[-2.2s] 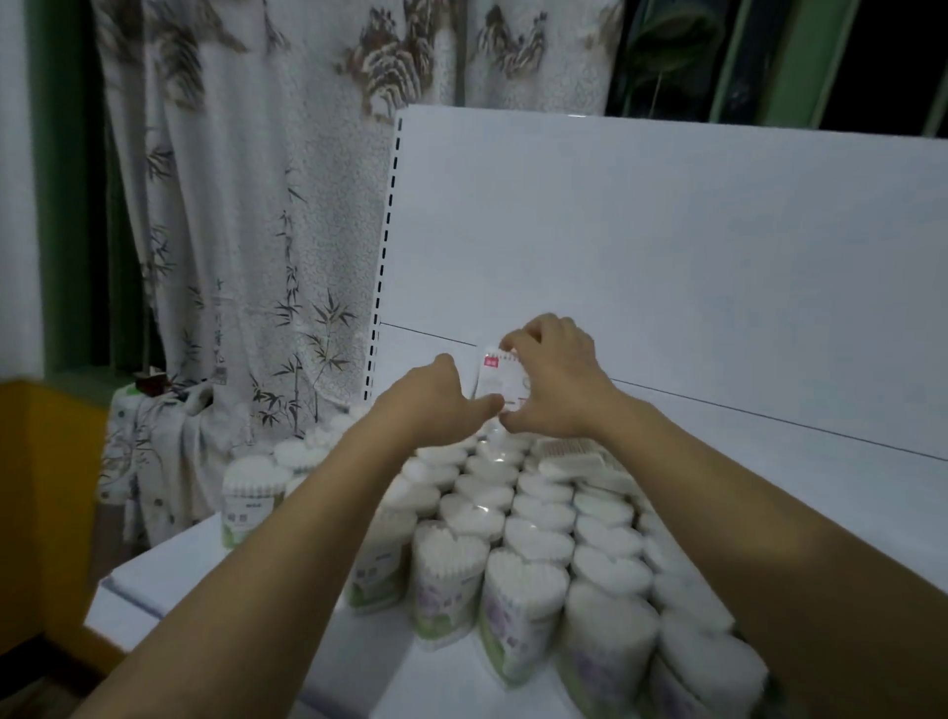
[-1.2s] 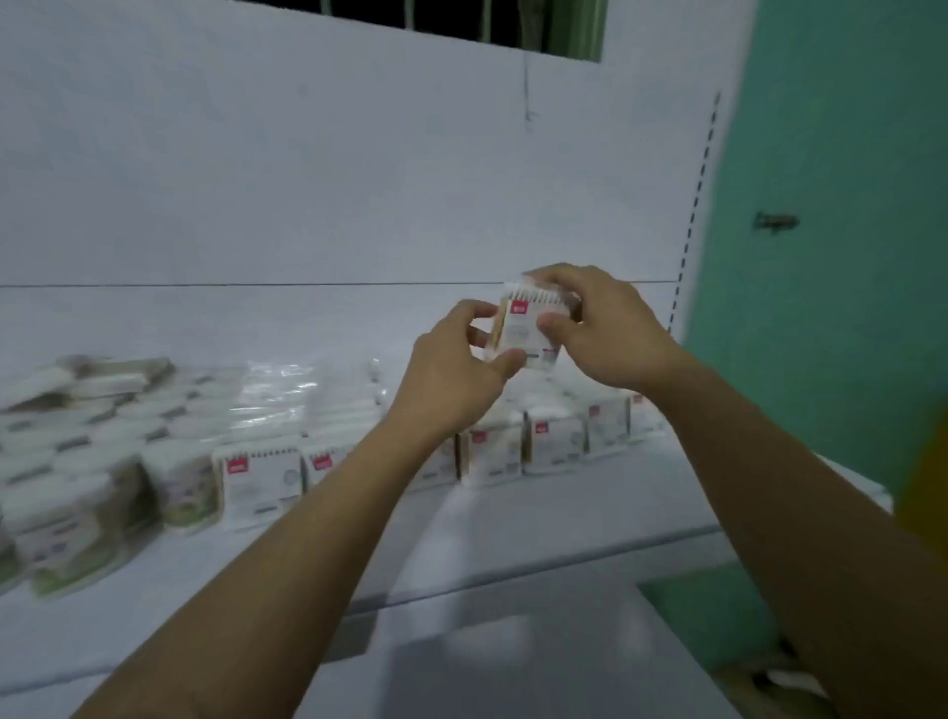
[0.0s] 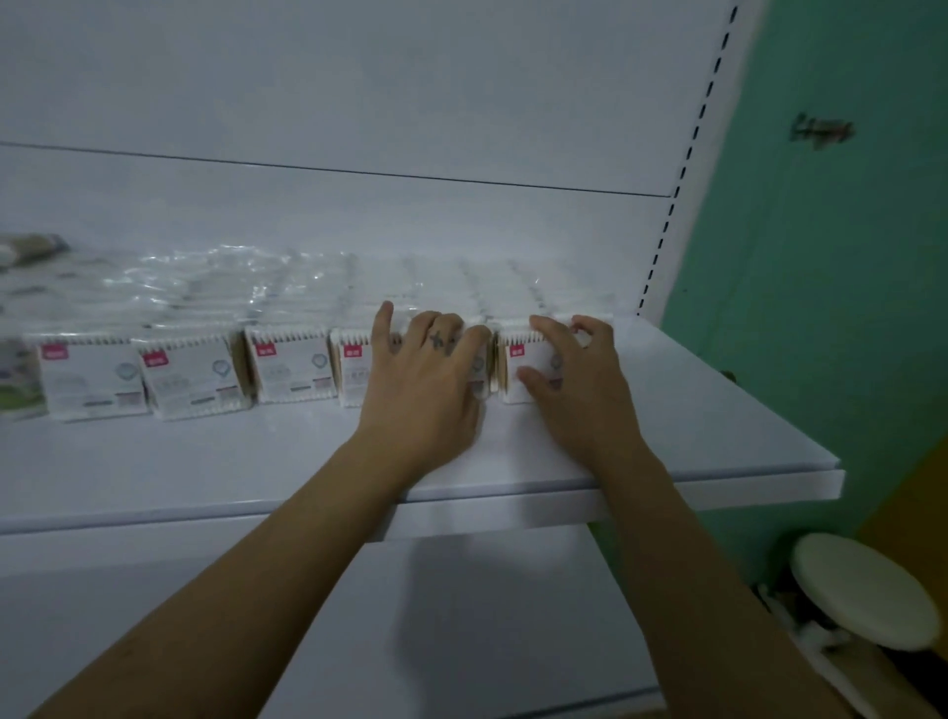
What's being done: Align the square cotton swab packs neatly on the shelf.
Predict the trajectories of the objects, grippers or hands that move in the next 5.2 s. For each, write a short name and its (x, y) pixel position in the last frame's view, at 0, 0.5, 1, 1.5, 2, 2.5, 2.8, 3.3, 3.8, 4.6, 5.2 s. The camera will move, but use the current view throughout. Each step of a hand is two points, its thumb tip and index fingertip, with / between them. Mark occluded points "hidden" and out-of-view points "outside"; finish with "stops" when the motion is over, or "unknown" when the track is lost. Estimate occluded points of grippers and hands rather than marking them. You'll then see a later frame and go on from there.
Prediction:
square cotton swab pack with red logo: (27, 249) (27, 249) (27, 249) (27, 249) outside outside outside (11, 183) (265, 302) (297, 372) (302, 370)
left hand: (466, 393)/(473, 339) (474, 386)/(483, 316) (229, 298)/(222, 249) outside outside outside outside outside (112, 321)/(108, 267) (194, 375)/(188, 323) (250, 409)/(267, 363)
right hand: (522, 366)/(534, 314) (512, 359)/(559, 287) (245, 302)/(254, 209) outside outside outside outside outside (220, 269)/(199, 237) (291, 362)/(299, 320) (359, 380)/(345, 321)

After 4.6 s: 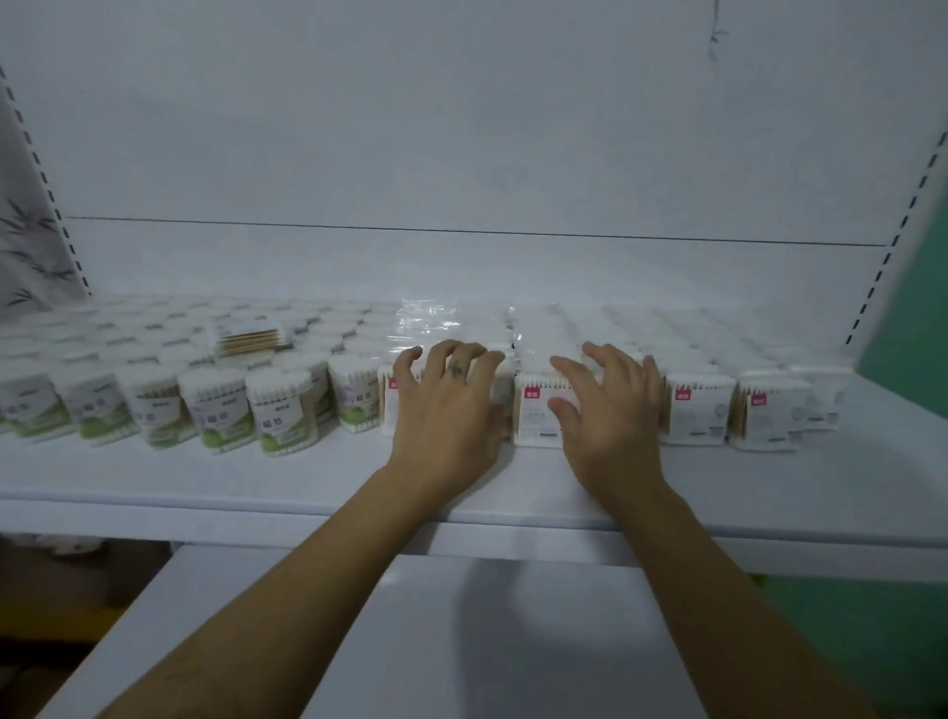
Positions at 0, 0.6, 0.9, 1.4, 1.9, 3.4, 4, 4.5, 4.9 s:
square cotton swab pack with red logo: (545, 409) (553, 407) (553, 407) hidden hidden (585, 405) stops
square cotton swab pack with red logo: (247, 336) (247, 336) (247, 336) (247, 336) (253, 335) (526, 407) (466, 414) (429, 417) (406, 411)
left hand: (491, 408)/(489, 366) (528, 439)/(541, 401) (529, 443)/(539, 404) (405, 381)/(398, 355) (247, 326)/(222, 288) (467, 381)/(469, 352) (419, 379)/(449, 337) (419, 391)/(423, 368) (399, 374)/(407, 355)
right hand: (561, 402)/(563, 366) (610, 421)/(598, 368) (601, 421)/(603, 361) (447, 367)/(443, 310) (276, 323)/(267, 301) (547, 395)/(536, 373) (479, 387)/(478, 364) (439, 394)/(438, 383) (462, 401)/(466, 350)

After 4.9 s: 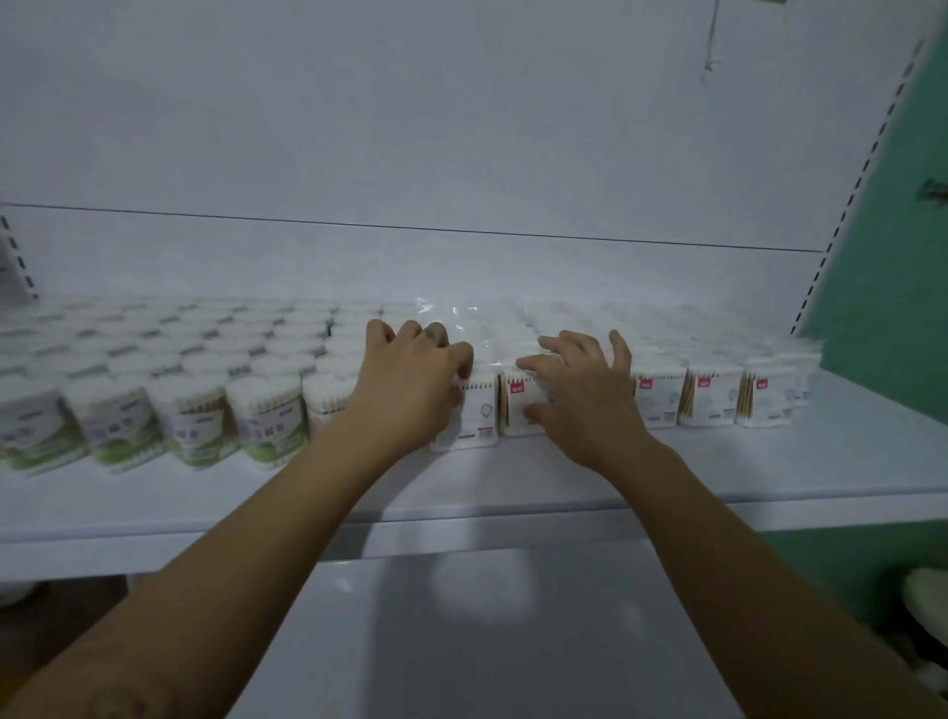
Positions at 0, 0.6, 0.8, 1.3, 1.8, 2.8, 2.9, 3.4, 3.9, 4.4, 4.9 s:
left hand: (463, 376)/(467, 357) (471, 389)/(465, 364) (463, 386)/(457, 337) (482, 420)/(471, 364) (504, 455)/(492, 403) (248, 453)/(233, 385) (254, 450)/(248, 386) (261, 438)/(262, 402) (273, 444)/(263, 368) (457, 425)/(457, 392) (484, 394)/(482, 358)
right hand: (519, 399)/(517, 349) (515, 402)/(516, 351) (507, 399)/(512, 324) (493, 422)/(496, 342) (532, 437)/(532, 363) (296, 454)/(345, 372) (304, 445)/(335, 375) (320, 434)/(344, 371) (316, 432)/(365, 354) (550, 394)/(569, 331) (528, 371)/(523, 353)

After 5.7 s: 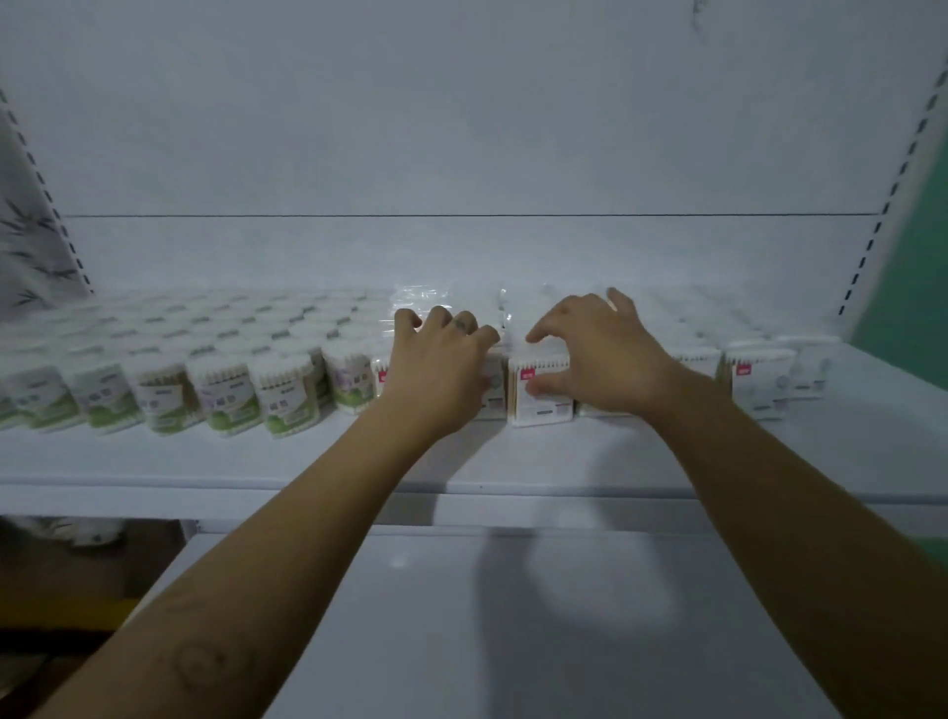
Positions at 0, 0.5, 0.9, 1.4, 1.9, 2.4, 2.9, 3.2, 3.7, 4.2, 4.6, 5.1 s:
left hand: (490, 369)/(491, 329) (469, 365)/(485, 341) (556, 355)/(555, 312) (551, 360)/(555, 340) (645, 353)/(632, 325) (699, 354)/(693, 312) (712, 363)/(696, 336) (768, 361)/(755, 320) (756, 358)/(747, 339) (763, 351)/(758, 312) (631, 362)/(612, 326) (477, 400)/(460, 336)
right hand: (523, 378)/(524, 333) (528, 358)/(523, 331) (623, 344)/(615, 298) (619, 347)/(606, 337) (688, 371)/(676, 336) (759, 361)/(735, 309) (742, 365)/(732, 337) (821, 321)/(807, 278) (796, 355)/(785, 320) (789, 376)/(793, 304) (686, 396)/(680, 320) (547, 399)/(539, 329)

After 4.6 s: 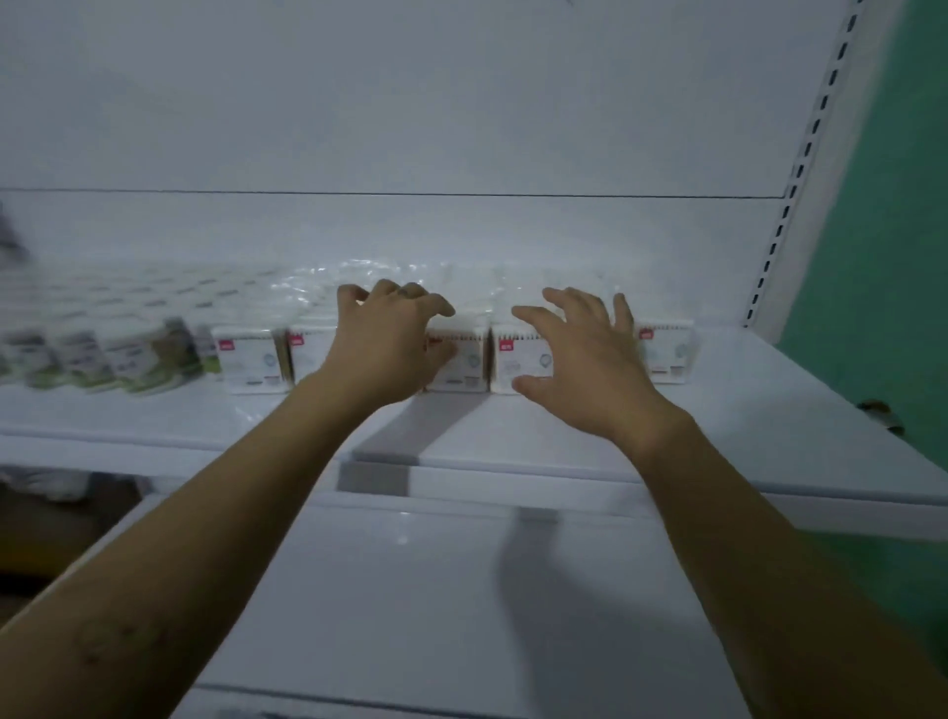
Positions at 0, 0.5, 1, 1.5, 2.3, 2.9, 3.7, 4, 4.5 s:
left hand: (457, 335)/(451, 300) (305, 366)/(292, 304) (233, 369)/(219, 325) (243, 382)/(246, 362) (232, 384)/(239, 356) (25, 388)/(13, 348) outside outside outside
right hand: (509, 370)/(513, 295) (366, 367)/(365, 299) (265, 379)/(269, 327) (260, 366)/(252, 306) (258, 372)/(266, 322) (58, 384)/(62, 321) outside outside outside

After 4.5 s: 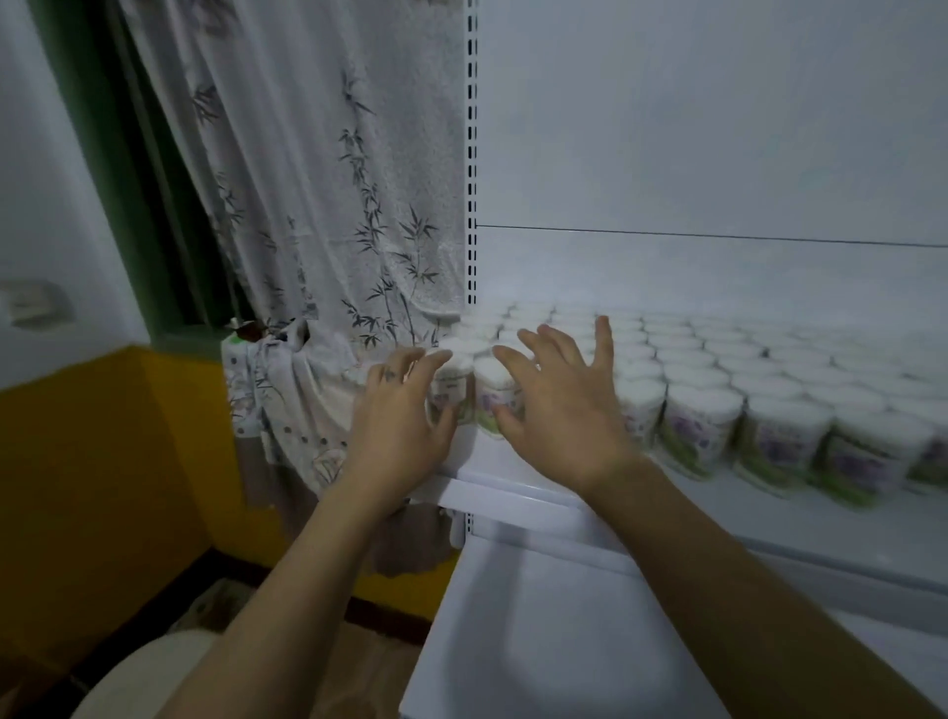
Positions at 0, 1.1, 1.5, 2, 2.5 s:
left hand: (454, 403)/(446, 357) (472, 387)/(476, 345) (585, 426)/(589, 393) (703, 481)/(718, 424) (821, 493)/(821, 410)
right hand: (491, 396)/(494, 343) (512, 384)/(526, 325) (654, 430)/(687, 363) (794, 469)/(833, 427) (869, 509)/(915, 416)

